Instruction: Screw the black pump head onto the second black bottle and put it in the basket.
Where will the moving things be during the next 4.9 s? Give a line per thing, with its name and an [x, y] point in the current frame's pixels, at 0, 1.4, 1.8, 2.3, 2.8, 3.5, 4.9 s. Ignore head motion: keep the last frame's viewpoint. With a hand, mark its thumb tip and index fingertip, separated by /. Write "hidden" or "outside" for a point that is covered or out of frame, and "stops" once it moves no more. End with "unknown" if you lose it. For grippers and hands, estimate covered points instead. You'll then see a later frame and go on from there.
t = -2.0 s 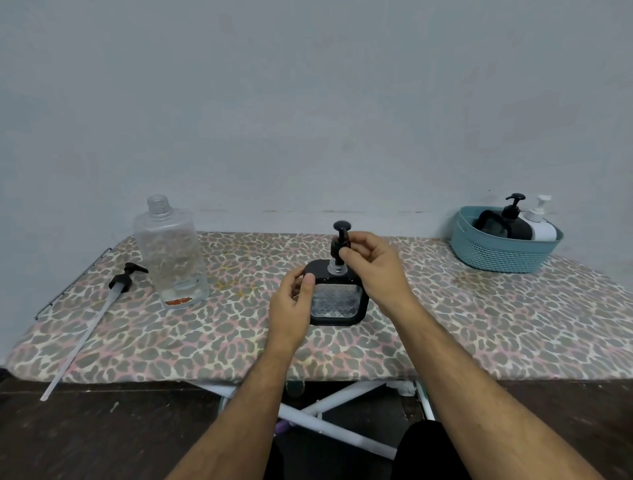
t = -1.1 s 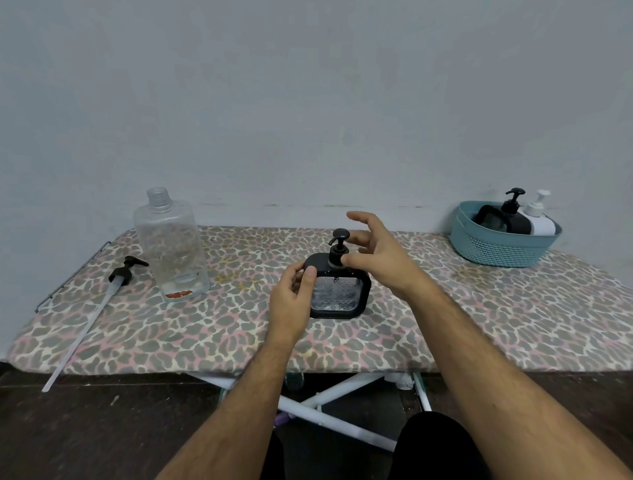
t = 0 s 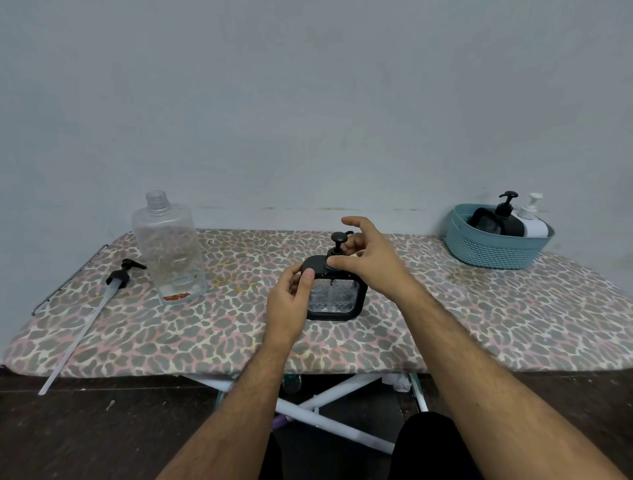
left hand: [310, 270]/[308, 265] [313, 270]/[310, 266] [312, 270]/[309, 266] [311, 270]/[308, 267] [312, 271]/[307, 267] [311, 272]/[306, 271] [306, 284]/[297, 270]
right hand: [326, 260]/[340, 220] [329, 260]/[344, 222] [335, 261]/[326, 251] [335, 261]/[325, 247] [328, 260]/[331, 251] [326, 257]/[338, 256] [360, 297]/[356, 265]

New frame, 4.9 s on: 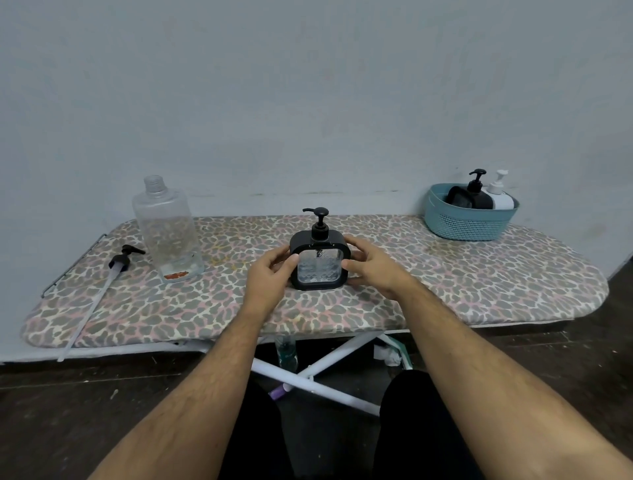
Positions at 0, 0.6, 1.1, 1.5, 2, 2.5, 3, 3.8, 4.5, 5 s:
black square bottle with clear window: [319, 262] [340, 248] [401, 206] [444, 179] [459, 175] [460, 185] [455, 197] [455, 202] [451, 197] [451, 197]
small black pump head: [319, 223] [343, 209] [409, 164] [455, 142] [467, 142] [467, 155] [460, 174] [460, 180] stops
left hand: [294, 257]/[286, 246] [314, 239]/[310, 227] [376, 190]/[377, 187] [420, 163]/[419, 165] [440, 149]/[442, 158] [453, 166]/[448, 167] [449, 183]/[437, 180] [456, 191]/[443, 184] [423, 214]/[406, 193] [333, 259]/[312, 227]
right hand: [344, 266]/[340, 239] [364, 254]/[364, 228] [421, 214]/[429, 193] [457, 189]/[475, 169] [461, 182]/[482, 168] [452, 195]/[475, 182] [455, 200]/[467, 200] [475, 202]/[462, 203] [447, 203]/[455, 189] [341, 250]/[345, 225]

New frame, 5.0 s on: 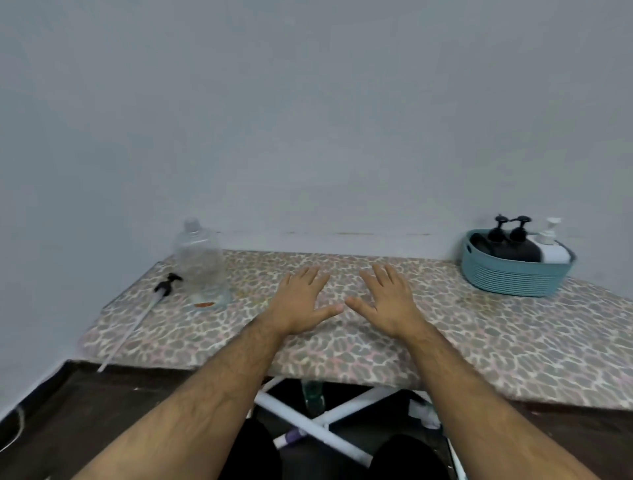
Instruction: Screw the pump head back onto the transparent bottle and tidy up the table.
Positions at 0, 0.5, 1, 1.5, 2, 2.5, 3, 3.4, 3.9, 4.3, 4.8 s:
transparent plastic bottle: [201, 266] [201, 266] [201, 266] [201, 266] [199, 265] [220, 263] [309, 265] [334, 284] stops
black pump head with long tube: [163, 288] [163, 288] [163, 288] [163, 288] [158, 282] [167, 266] [245, 206] [282, 159] [281, 99] [298, 113] [330, 199]
left hand: [342, 305]/[328, 270] [221, 329]/[208, 289] [185, 314]/[170, 293] [174, 282]/[165, 273] [173, 279]/[155, 289] [178, 267]/[173, 270] [258, 208]/[252, 203] [293, 161]/[288, 154] [294, 102]/[288, 94] [309, 113]/[304, 106] [338, 202]/[334, 194]
right hand: [347, 297]/[362, 269] [234, 323]/[258, 284] [200, 316]/[225, 278] [212, 285]/[236, 254] [195, 279]/[215, 244] [219, 272]/[232, 246] [307, 273]/[321, 250] [331, 290]/[345, 265] stops

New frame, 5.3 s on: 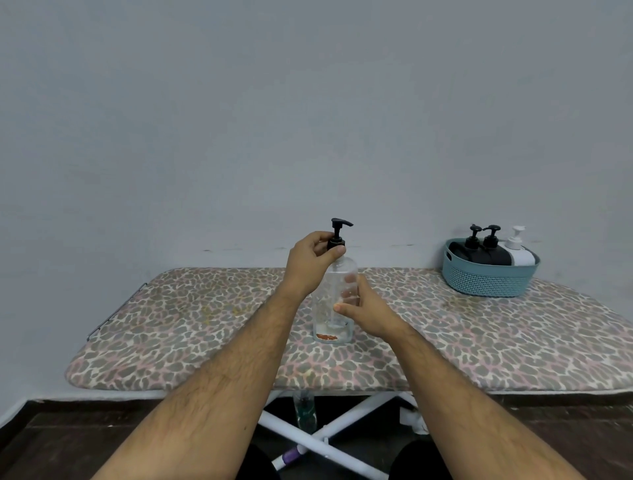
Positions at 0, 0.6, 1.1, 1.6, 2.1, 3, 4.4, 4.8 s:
left hand: [342, 248]/[337, 237] [343, 252]/[339, 242] [331, 256]/[340, 241] [350, 245]/[332, 239] [338, 252]/[339, 242] [339, 241]/[348, 242] [349, 247]/[332, 233] [335, 253]/[332, 240]
right hand: [333, 304]/[342, 280] [320, 282]/[345, 249] [319, 279]/[339, 256] stops

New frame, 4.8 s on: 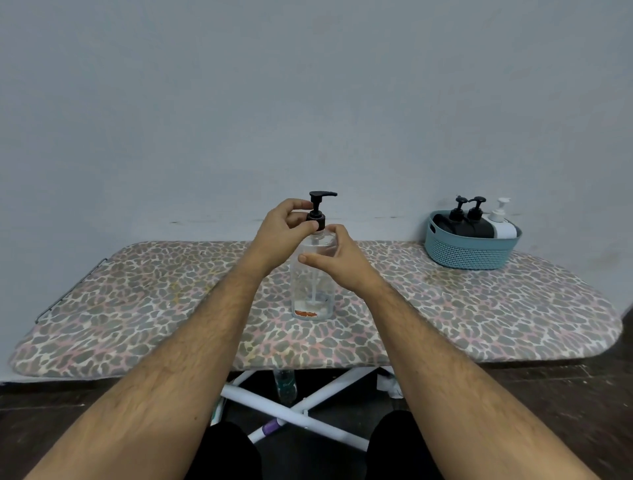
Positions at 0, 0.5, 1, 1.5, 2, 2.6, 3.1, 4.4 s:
transparent plastic bottle: [314, 275] [314, 275] [314, 275] [313, 275] [315, 274] [316, 271] [355, 238] [383, 221]
black pump head with long tube: [315, 220] [317, 218] [316, 218] [316, 218] [318, 219] [318, 219] [360, 191] [390, 183]
left hand: [316, 225]/[313, 210] [328, 219]/[324, 221] [335, 217]/[319, 218] [328, 223]/[325, 221] [300, 228]/[293, 224] [307, 293]/[292, 266] [347, 256]/[332, 235] [377, 237]/[359, 223]
right hand: [299, 254]/[320, 230] [300, 254]/[320, 227] [299, 254]/[319, 225] [302, 256]/[318, 227] [304, 264]/[331, 217] [320, 294]/[330, 269] [358, 256]/[366, 235] [388, 235]/[393, 228]

